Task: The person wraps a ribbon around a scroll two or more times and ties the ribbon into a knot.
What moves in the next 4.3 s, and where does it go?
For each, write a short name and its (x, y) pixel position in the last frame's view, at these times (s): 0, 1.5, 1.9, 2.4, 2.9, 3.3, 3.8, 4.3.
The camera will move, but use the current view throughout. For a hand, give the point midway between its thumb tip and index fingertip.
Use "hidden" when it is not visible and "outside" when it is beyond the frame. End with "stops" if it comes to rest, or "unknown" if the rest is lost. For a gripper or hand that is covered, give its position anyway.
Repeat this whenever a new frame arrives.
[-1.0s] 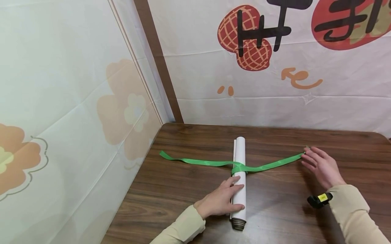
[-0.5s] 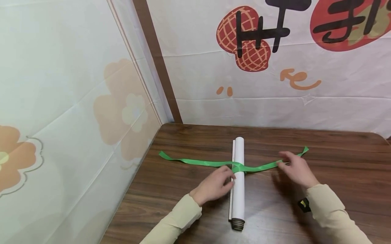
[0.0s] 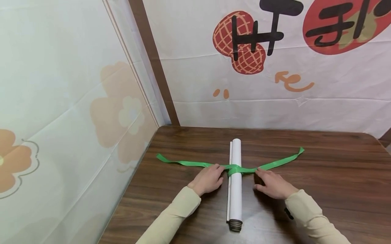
left hand: (215, 172) (229, 164) (231, 164) (229, 167) (228, 168) (228, 168) (229, 168) (224, 169)
right hand: (246, 177) (234, 170) (230, 171) (232, 172) (235, 170) (234, 174) (232, 173) (234, 170)

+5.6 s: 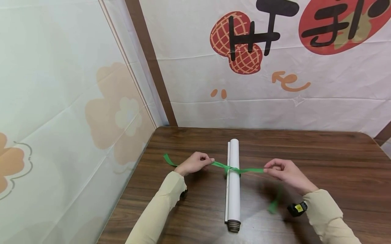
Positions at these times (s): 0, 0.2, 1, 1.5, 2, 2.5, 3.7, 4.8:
left hand: (203, 163) (203, 164) (190, 162) (187, 161) (187, 161) (187, 161) (184, 160) (210, 174)
right hand: (256, 169) (264, 166) (267, 181) (270, 182) (272, 184) (272, 183) (291, 174) (236, 177)

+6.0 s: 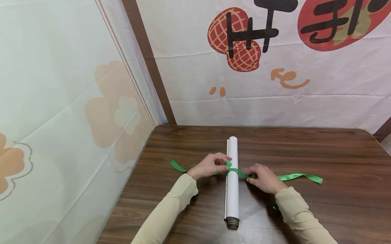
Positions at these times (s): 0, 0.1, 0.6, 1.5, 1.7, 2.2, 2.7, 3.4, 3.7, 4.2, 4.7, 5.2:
left hand: (221, 167) (222, 167) (222, 163) (222, 163) (222, 163) (219, 163) (218, 159) (212, 168) (207, 170) (203, 178) (197, 196) (200, 222)
right hand: (238, 177) (238, 177) (239, 177) (240, 163) (234, 159) (222, 161) stops

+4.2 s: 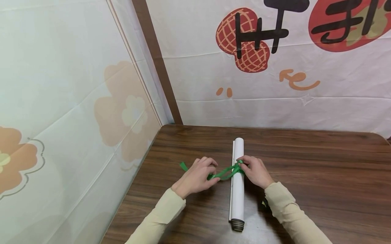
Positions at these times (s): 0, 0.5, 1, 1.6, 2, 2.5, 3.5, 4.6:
left hand: (208, 179) (203, 196) (206, 223) (209, 238) (218, 243) outside outside (228, 168)

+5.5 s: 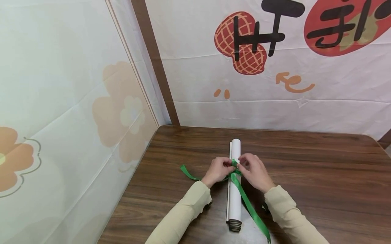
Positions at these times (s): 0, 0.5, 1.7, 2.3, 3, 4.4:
right hand: (229, 164) (230, 185) (230, 169) (229, 166) (229, 166) (232, 162)

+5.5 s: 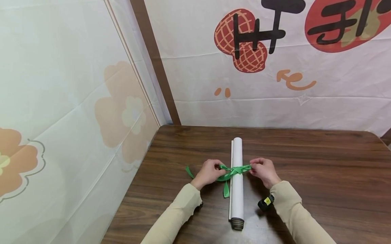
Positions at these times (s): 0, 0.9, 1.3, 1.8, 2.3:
right hand: (242, 163) (247, 166) (246, 167) (253, 171) unknown

